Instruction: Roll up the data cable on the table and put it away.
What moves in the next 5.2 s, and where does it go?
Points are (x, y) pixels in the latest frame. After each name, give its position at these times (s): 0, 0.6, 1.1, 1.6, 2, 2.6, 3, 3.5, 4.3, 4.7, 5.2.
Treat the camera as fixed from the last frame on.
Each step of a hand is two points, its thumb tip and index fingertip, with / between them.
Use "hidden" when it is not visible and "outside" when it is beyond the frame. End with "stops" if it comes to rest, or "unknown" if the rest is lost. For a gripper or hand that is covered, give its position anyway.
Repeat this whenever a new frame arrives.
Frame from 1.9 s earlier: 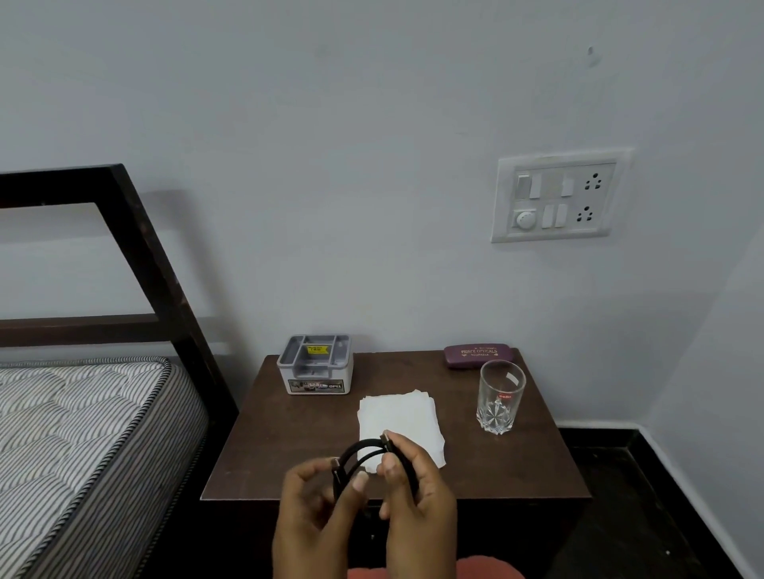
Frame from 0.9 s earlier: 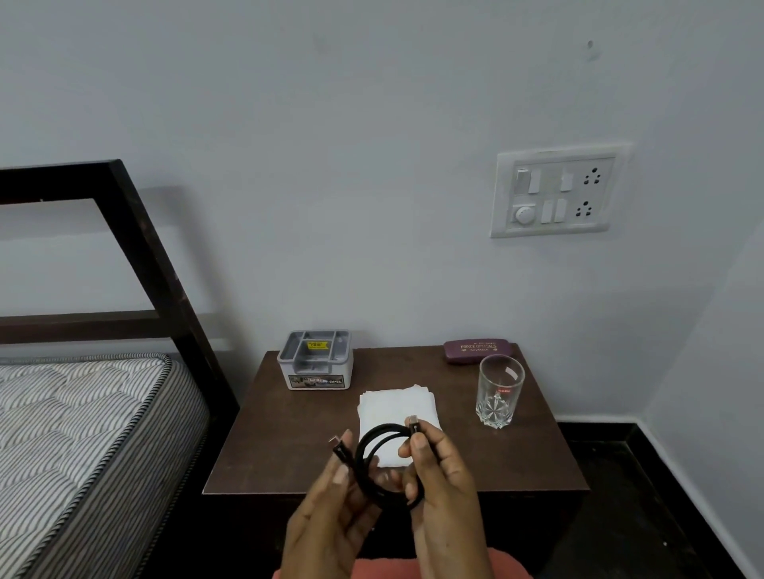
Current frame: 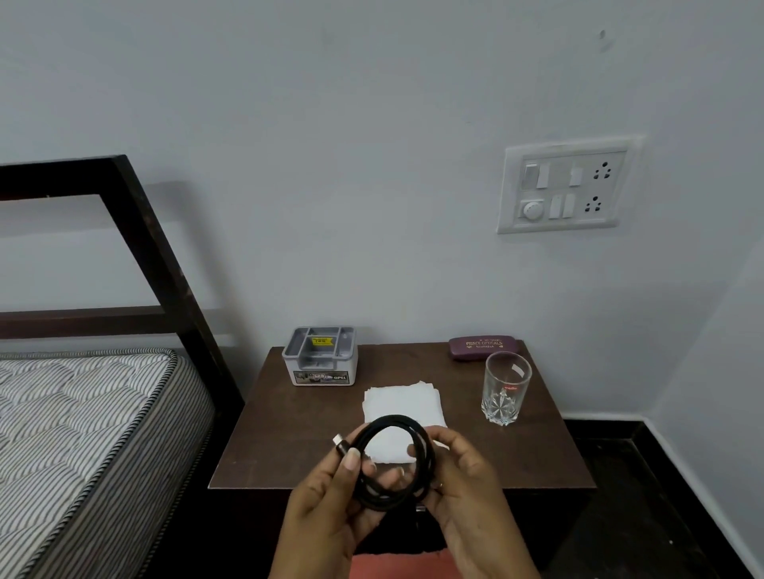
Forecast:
black data cable: (389, 462) (403, 460) (392, 457) (410, 459) (401, 465) (405, 481) (390, 469) (393, 453) (411, 414) (407, 354) (405, 362)
left hand: (359, 457)/(380, 435) (380, 440)/(404, 439) (368, 437)/(388, 416) (383, 444)/(391, 407) (372, 448)/(392, 432) (366, 444)/(400, 430) (350, 442)/(379, 437) (354, 448)/(370, 426) (402, 419)/(412, 409) (401, 365)/(403, 364) (388, 378)/(387, 371)
right hand: (412, 444)/(410, 440) (413, 460)/(404, 438) (426, 430)/(414, 426) (443, 414)/(424, 400) (444, 422)/(467, 408) (445, 425)/(406, 435) (410, 444)/(413, 435) (413, 451)/(410, 424) (419, 412)/(425, 399) (416, 344)/(413, 338) (402, 349)/(394, 348)

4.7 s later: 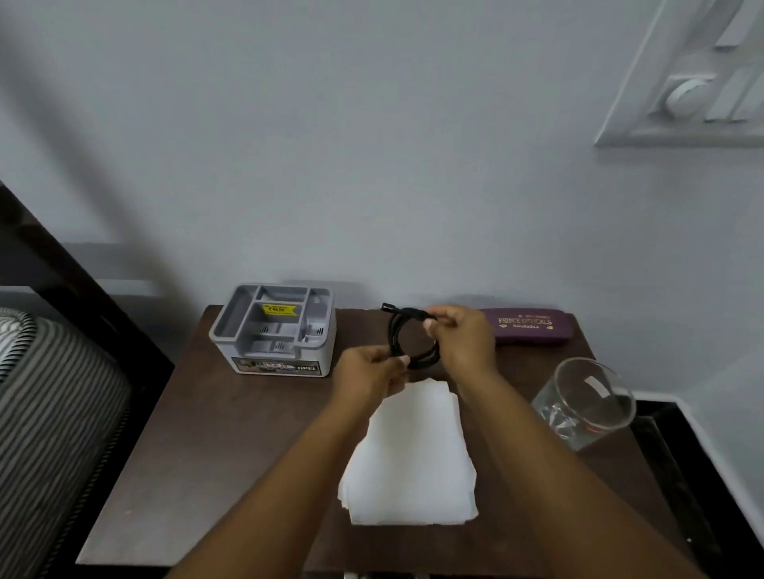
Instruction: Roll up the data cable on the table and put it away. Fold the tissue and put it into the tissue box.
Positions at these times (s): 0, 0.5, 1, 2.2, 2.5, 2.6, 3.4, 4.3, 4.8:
left hand: (405, 358)/(406, 354) (381, 368)/(379, 355) (372, 447)/(347, 426) (369, 478)/(376, 484) (389, 491)/(395, 472) (391, 491)/(395, 472) (383, 483)/(391, 468) (376, 475)/(372, 448) (372, 474)/(363, 443)
right hand: (428, 323)/(423, 311) (402, 320)/(390, 317) (453, 406)/(452, 404) (473, 489)/(469, 505) (480, 451)/(489, 465) (467, 421)/(475, 411) (456, 403)/(453, 404) (454, 408)/(463, 410) (448, 433)/(460, 439)

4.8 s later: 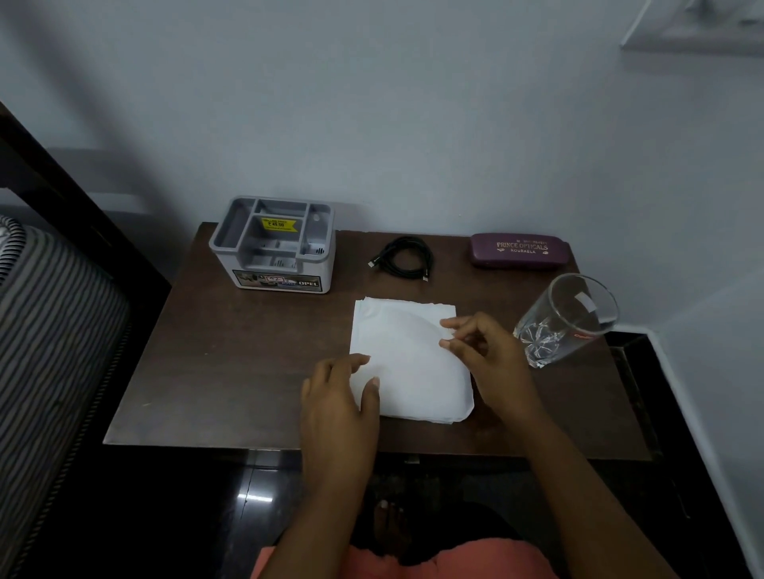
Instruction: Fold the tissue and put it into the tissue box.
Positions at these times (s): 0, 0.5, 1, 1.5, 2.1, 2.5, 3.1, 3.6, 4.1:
left hand: (373, 374)/(365, 349) (392, 332)/(396, 334) (393, 319)/(390, 336) (387, 309)/(386, 314) (378, 314)/(382, 321) (366, 313)/(355, 296) (379, 384)/(381, 384) (415, 435)/(433, 450) (435, 407)/(443, 417)
right hand: (444, 343)/(455, 347) (461, 335)/(464, 315) (448, 332)/(451, 315) (444, 311)/(449, 310) (446, 323)/(456, 321) (462, 366)/(478, 388) (449, 390)/(461, 410) (454, 372)/(464, 390) (462, 389)/(464, 415)

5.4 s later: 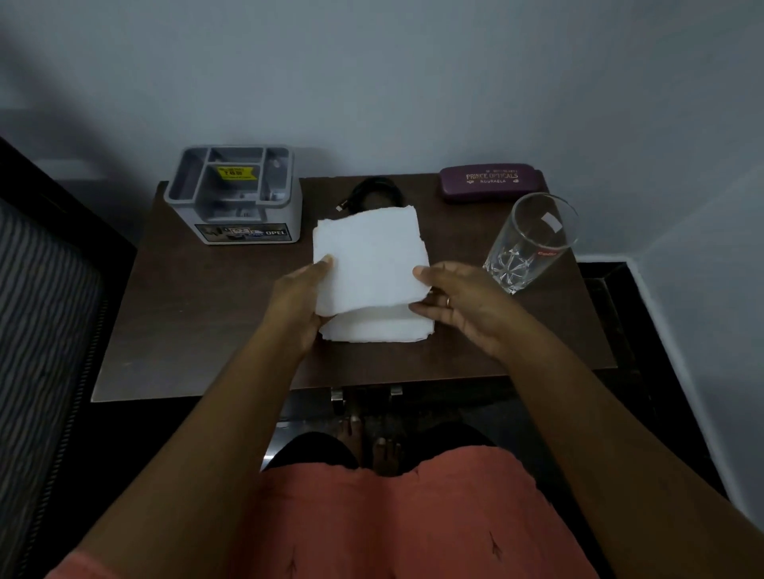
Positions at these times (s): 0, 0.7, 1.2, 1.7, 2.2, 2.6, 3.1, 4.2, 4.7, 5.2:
white paper tissue: (371, 260) (373, 288) (378, 277) (368, 322) (278, 191) (206, 68) (232, 97) (224, 128) (230, 131) (222, 129)
left hand: (335, 259)/(340, 263) (352, 271)/(344, 278) (328, 273)/(349, 257) (252, 204)/(359, 279) (248, 186)/(277, 201) (184, 80)/(193, 82) (213, 104)/(219, 102) (218, 141)/(212, 138) (221, 142)/(211, 145) (286, 308)/(294, 293)
right hand: (414, 271)/(421, 280) (403, 276)/(401, 278) (412, 271)/(403, 261) (412, 263)/(412, 278) (308, 165)/(298, 173) (222, 133)/(237, 116) (233, 144)/(246, 128) (236, 146)/(241, 134) (237, 147)/(249, 134) (345, 319)/(344, 310)

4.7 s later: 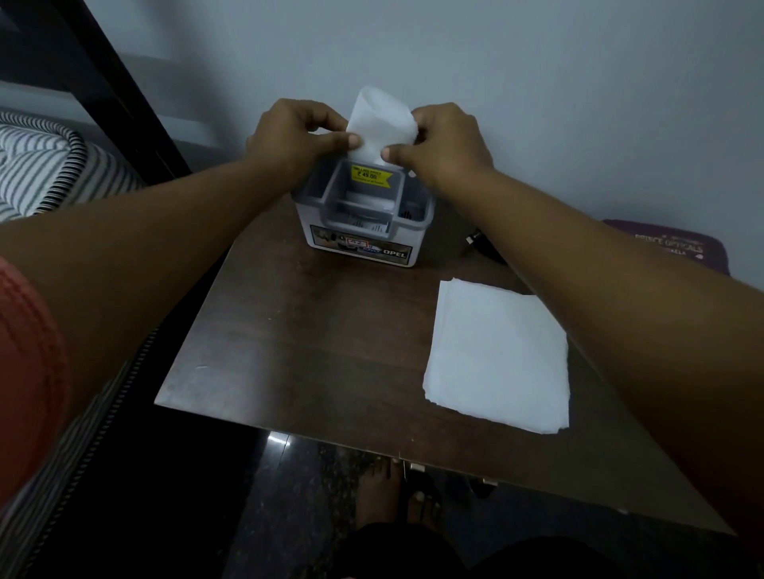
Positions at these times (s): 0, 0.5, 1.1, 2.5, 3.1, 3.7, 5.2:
white paper tissue: (382, 129) (399, 114) stops
white paper tissue: (499, 355) (499, 355) (499, 355) (558, 489) outside outside (367, 147)
left hand: (365, 138)/(352, 140) (399, 358)/(414, 342) (406, 395)/(426, 382) (537, 469)/(566, 453) outside outside/(656, 560) (348, 141)/(349, 136)
right hand: (381, 148)/(395, 134) (472, 393)/(471, 380) (462, 385)/(455, 387) (652, 489)/(576, 431) outside unknown

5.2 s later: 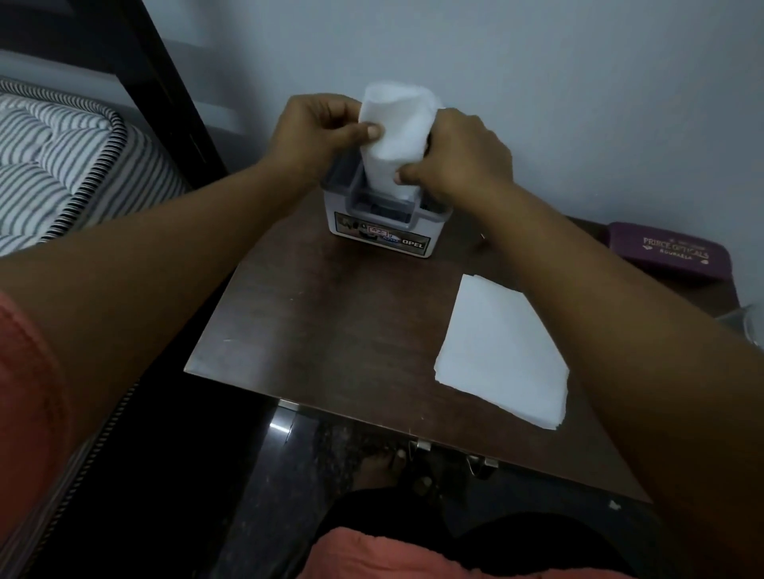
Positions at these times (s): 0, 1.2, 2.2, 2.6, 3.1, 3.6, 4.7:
white paper tissue: (395, 141) (406, 156) stops
white paper tissue: (501, 351) (501, 351) (632, 509) outside hidden outside hidden
left hand: (378, 134)/(379, 129) (409, 289)/(417, 279) (696, 497)/(655, 436) (672, 519)/(641, 490) unknown
right hand: (393, 179)/(415, 146) (547, 336)/(539, 326) (674, 457)/(597, 405) outside/(710, 500) unknown

